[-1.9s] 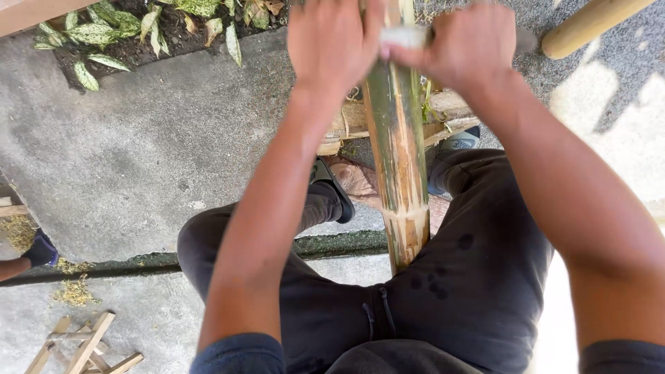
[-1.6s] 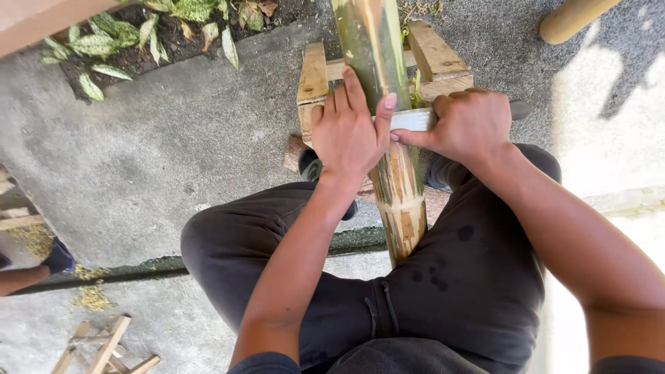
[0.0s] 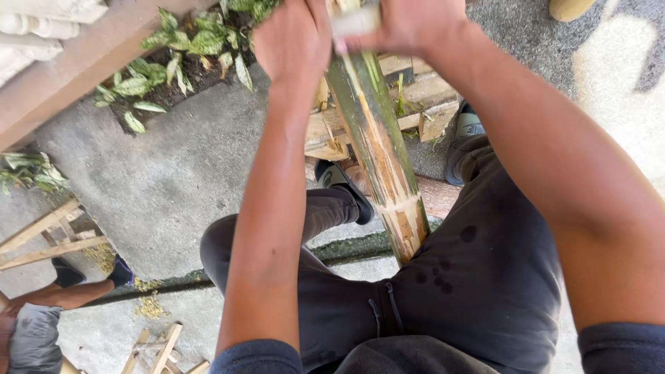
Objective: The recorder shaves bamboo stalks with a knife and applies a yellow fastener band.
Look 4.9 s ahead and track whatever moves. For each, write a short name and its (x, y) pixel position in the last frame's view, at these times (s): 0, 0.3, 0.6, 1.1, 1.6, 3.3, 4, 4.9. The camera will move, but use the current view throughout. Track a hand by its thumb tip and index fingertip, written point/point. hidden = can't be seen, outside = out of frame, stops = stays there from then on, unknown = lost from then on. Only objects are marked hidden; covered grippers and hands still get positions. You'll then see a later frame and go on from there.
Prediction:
long knife with dark handle: (374, 19) (401, 84) (399, 100) (395, 85) (388, 60) (370, 19) (402, 100) (389, 56)
left hand: outside/(303, 21) (360, 73)/(308, 51) (346, 82)/(313, 72) (339, 58)/(324, 77) (331, 35)/(298, 26) unknown

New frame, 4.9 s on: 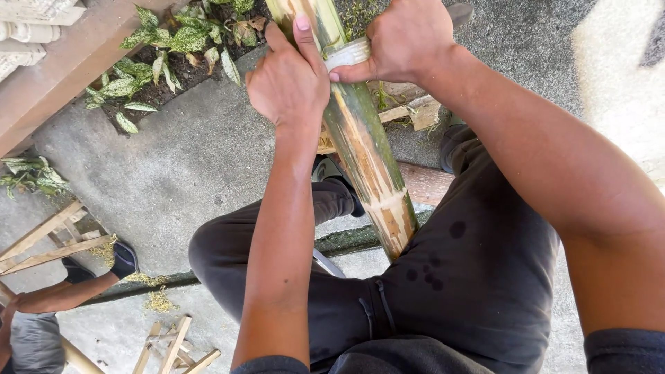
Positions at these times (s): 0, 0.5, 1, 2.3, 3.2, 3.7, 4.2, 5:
long knife with dark handle: (366, 50) (352, 6) hidden (376, 69) (366, 31) outside (367, 32) (391, 96)
left hand: (299, 21)/(279, 32) outside/(278, 18) unknown

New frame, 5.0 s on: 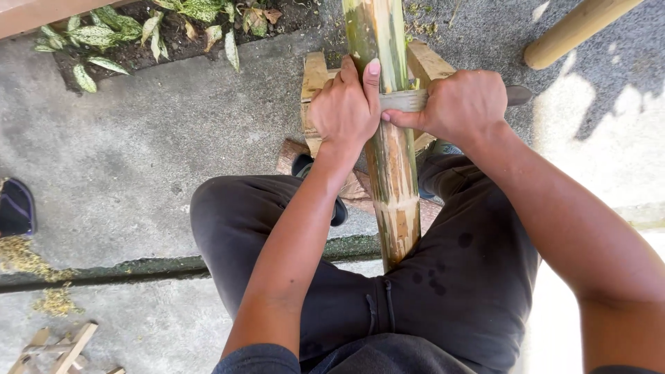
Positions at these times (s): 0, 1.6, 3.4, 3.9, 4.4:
long knife with dark handle: (420, 101) hidden hidden hidden (433, 97)
left hand: (374, 62)/(348, 56) outside/(371, 13) unknown
right hand: (390, 125)/(450, 116) outside unknown

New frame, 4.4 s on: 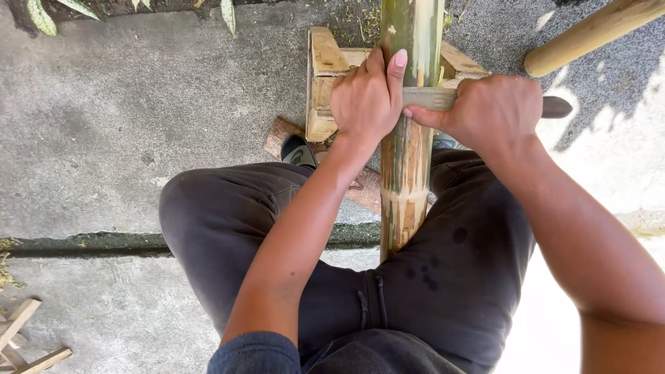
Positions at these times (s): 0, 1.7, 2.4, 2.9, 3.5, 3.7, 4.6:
long knife with dark handle: (449, 100) (436, 10) (443, 57) (446, 5) outside (447, 50) (453, 74)
left hand: (398, 57)/(380, 53) outside/(397, 9) (398, 14)/(381, 45) unknown
right hand: (413, 123)/(476, 120) (415, 21)/(466, 24) (411, 81)/(469, 81) (412, 32)/(474, 35) (417, 27)/(472, 6) (418, 71)/(478, 72) (417, 100)/(479, 97)

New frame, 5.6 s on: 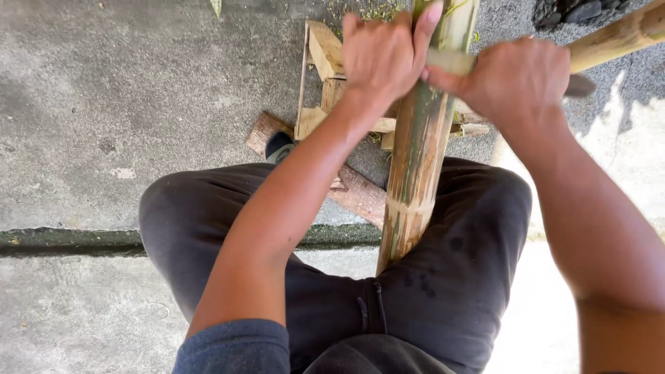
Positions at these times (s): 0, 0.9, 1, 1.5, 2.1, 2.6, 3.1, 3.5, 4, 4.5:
long knife with dark handle: (468, 64) (466, 67) (473, 12) (470, 28) (473, 31) (474, 60) (474, 30) (482, 15) (477, 30) outside
left hand: (434, 17)/(410, 50) (428, 14)/(408, 52) outside/(413, 31) outside/(409, 23) outside/(410, 36) outside/(414, 36) outside/(412, 26) outside/(414, 16) outside/(416, 19) outside
right hand: (428, 83)/(494, 92) (430, 74)/(497, 87) (429, 47)/(498, 55) (428, 53)/(501, 60) (429, 58)/(502, 71) (433, 70)/(503, 89) (431, 55)/(505, 69) (435, 47)/(511, 60) (434, 50)/(506, 62) (506, 34)/(501, 93)

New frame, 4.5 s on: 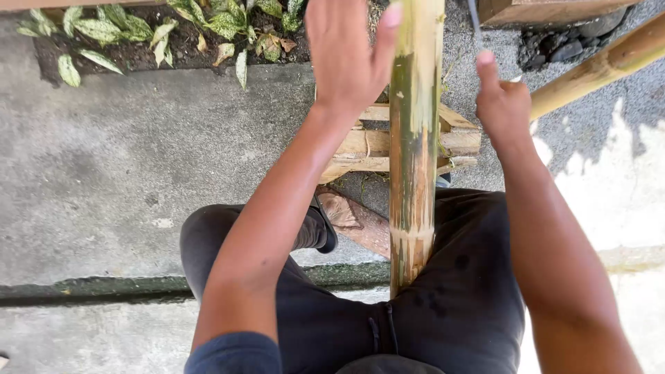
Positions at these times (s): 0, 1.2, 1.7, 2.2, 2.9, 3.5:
long knife with dark handle: (477, 29) (504, 35) (531, 123) (447, 117) (437, 126) (436, 124)
right hand: (480, 59)/(486, 108) (519, 16)/(491, 52) (507, 117)/(502, 138) (435, 132)/(456, 136) (444, 105)/(447, 127) (443, 103)/(444, 125)

